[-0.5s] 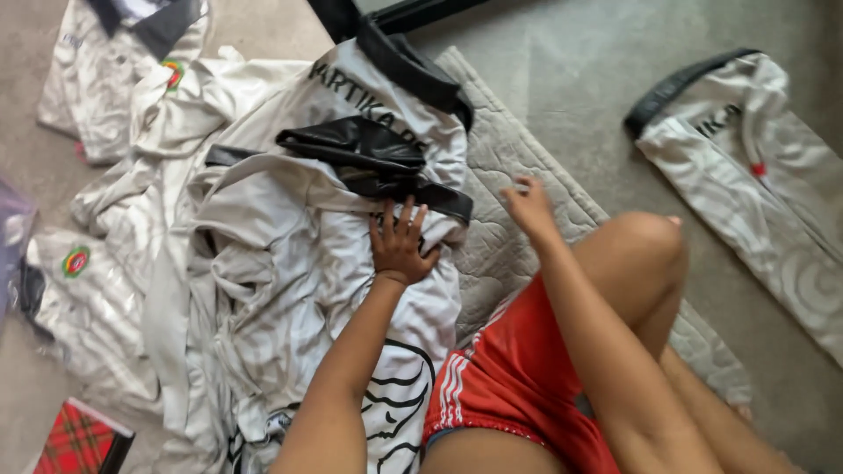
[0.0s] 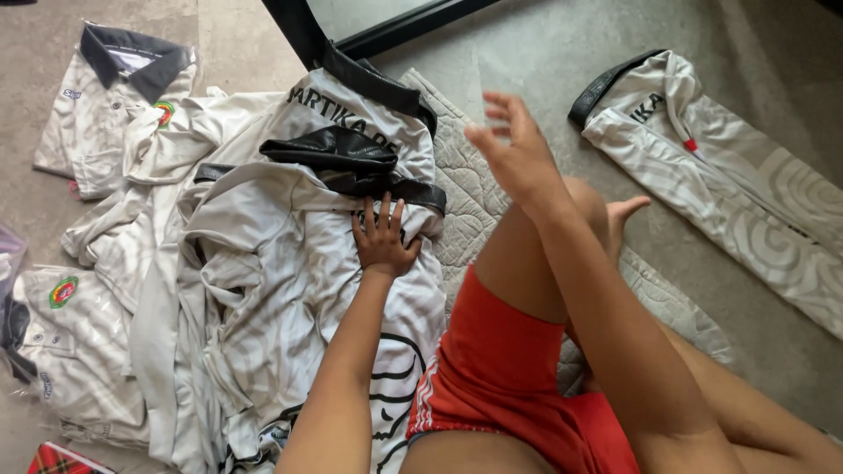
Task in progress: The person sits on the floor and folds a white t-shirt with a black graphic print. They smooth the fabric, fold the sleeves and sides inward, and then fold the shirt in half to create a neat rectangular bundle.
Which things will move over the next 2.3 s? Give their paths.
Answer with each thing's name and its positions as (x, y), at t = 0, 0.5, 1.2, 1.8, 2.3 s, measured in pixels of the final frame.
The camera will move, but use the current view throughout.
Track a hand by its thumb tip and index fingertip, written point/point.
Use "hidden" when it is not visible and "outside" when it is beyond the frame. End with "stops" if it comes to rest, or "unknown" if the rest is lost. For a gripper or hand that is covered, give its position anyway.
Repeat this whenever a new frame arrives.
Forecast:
partly folded white shirt with black collar and swirl print: (740, 195) (740, 195) (740, 195) (737, 193) (709, 210)
left hand: (418, 238)/(401, 198) (393, 203)/(392, 190) (675, 220)/(684, 190) (690, 162)/(695, 128) (681, 173)/(672, 144)
right hand: (460, 129)/(477, 95) (524, 119)/(538, 91) (774, 311)/(800, 308) (787, 243)/(824, 231) (749, 271)/(780, 261)

